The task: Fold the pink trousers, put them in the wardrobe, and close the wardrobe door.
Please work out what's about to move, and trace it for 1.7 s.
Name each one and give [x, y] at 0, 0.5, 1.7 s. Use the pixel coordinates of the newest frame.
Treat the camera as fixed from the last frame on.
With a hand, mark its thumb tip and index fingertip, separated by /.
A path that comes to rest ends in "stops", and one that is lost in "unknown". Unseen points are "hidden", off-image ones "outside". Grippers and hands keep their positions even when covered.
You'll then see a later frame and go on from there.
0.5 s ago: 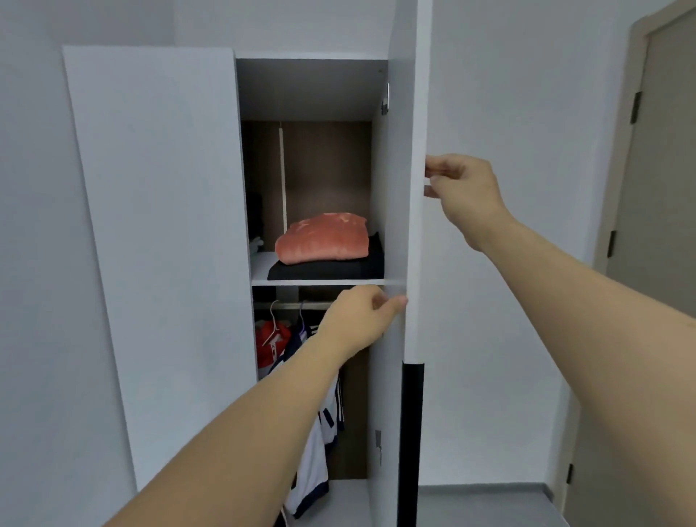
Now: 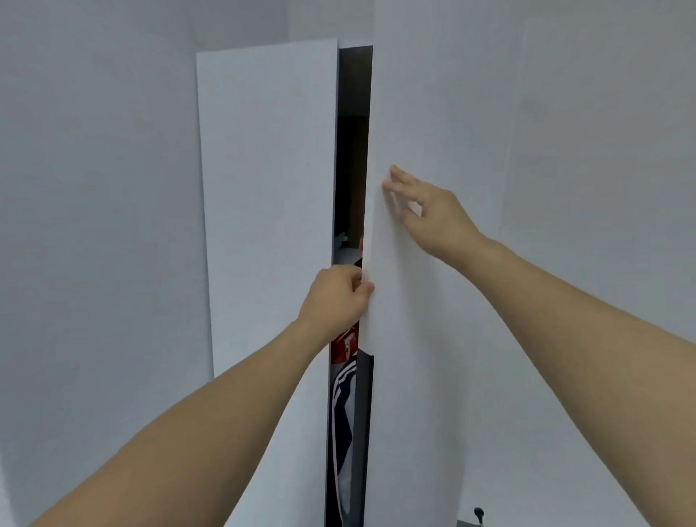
white wardrobe door with black handle: [426, 272] [402, 247] [412, 249]
left hand: [367, 282]/[368, 292] [333, 264]/[329, 224] [340, 280]/[334, 223]
right hand: [401, 209]/[384, 180] [360, 258]/[364, 204] [363, 250]/[370, 210]

